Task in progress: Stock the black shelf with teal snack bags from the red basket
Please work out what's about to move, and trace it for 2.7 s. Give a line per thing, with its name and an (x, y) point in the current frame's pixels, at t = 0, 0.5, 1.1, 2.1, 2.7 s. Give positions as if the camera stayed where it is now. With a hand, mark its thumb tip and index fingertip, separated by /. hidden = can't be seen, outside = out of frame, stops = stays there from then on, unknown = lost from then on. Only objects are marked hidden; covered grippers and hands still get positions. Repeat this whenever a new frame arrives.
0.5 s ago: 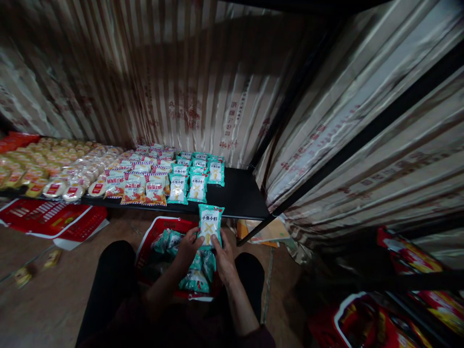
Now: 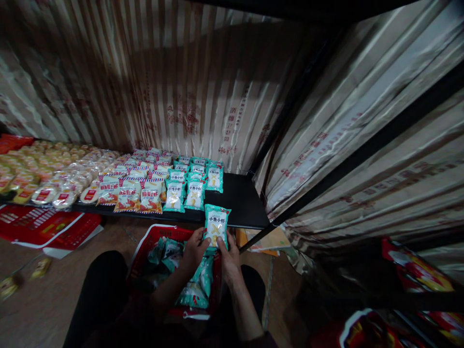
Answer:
teal snack bag: (217, 226) (223, 208) (224, 189) (217, 181) (217, 181)
left hand: (212, 239)/(208, 230) (215, 221)/(212, 212) (220, 203)/(217, 193) (219, 190)/(216, 187) (219, 191)/(217, 189)

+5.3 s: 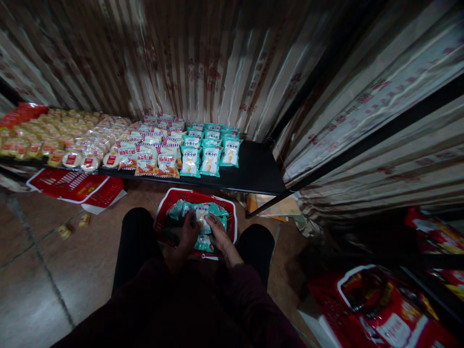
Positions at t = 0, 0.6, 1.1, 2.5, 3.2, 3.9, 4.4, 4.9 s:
teal snack bag: hidden (213, 208) (219, 206) (218, 202) (226, 215) (227, 203) (237, 196) (246, 190)

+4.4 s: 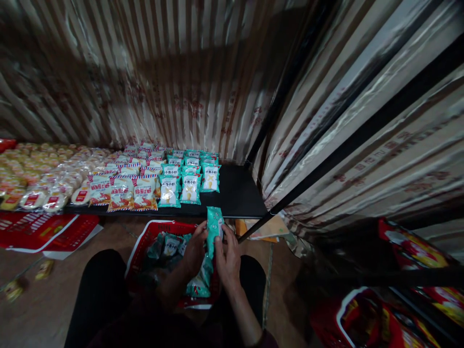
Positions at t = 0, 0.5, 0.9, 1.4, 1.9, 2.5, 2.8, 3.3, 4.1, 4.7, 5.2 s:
teal snack bag: (214, 228) (222, 220) (222, 203) (217, 191) (213, 188) (213, 188) (212, 189) (212, 189) (209, 192) stops
left hand: (209, 232)/(212, 222) (215, 227)/(218, 217) (219, 217)/(220, 207) (217, 206)/(217, 196) (215, 203)/(216, 194) (213, 206)/(211, 195) (212, 207)/(210, 196) (213, 207)/(210, 197) (204, 199)/(204, 184) (203, 198)/(200, 185) (202, 199)/(199, 186)
right hand: (218, 240)/(221, 227) (221, 229)/(229, 217) (223, 209)/(228, 200) (221, 195)/(224, 189) (219, 192)/(220, 187) (216, 192)/(220, 186) (215, 192)/(219, 186) (216, 192)/(220, 186) (209, 174)/(208, 166) (188, 166)/(188, 161) (187, 169)/(185, 167)

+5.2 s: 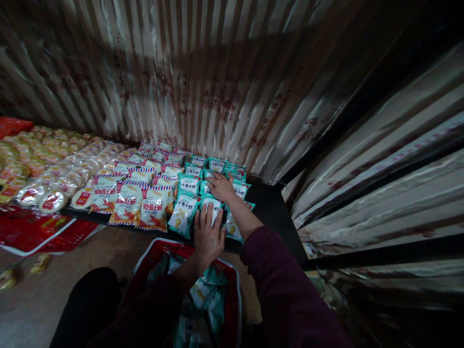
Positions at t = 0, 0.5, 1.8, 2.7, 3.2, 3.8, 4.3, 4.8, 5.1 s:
teal snack bag: hidden hidden (199, 291) (194, 293) (203, 296) (208, 302) (210, 295) (213, 292) (211, 305)
left hand: (223, 228)/(222, 211) (212, 231)/(211, 213) unknown
right hand: (208, 183)/(206, 180) (218, 187)/(217, 178) (218, 291)/(215, 274) (205, 293)/(209, 277) (207, 303)/(206, 286) (214, 312)/(212, 286) (220, 309)/(217, 289) (218, 307)/(221, 283) (226, 309)/(220, 284)

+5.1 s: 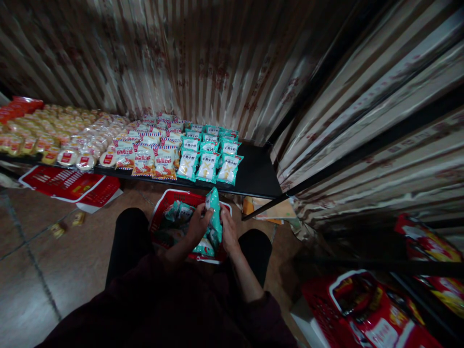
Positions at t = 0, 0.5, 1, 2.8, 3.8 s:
teal snack bag: (213, 212) (208, 210) (210, 210) (246, 204) (256, 176)
left hand: (214, 210)/(212, 206) (210, 209)/(212, 207) (210, 213)/(214, 207) (239, 216)/(244, 205) (255, 186)/(255, 176)
right hand: (223, 211)/(219, 203) (220, 214)/(215, 205) (218, 219)/(218, 208) (249, 213)/(256, 204) (260, 178)/(264, 175)

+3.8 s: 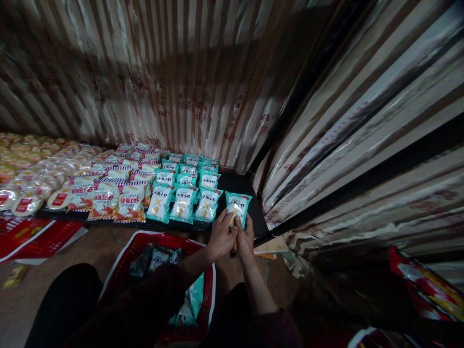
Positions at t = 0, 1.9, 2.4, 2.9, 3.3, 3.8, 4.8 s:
teal snack bag: (237, 210) hidden hidden (227, 172) stops

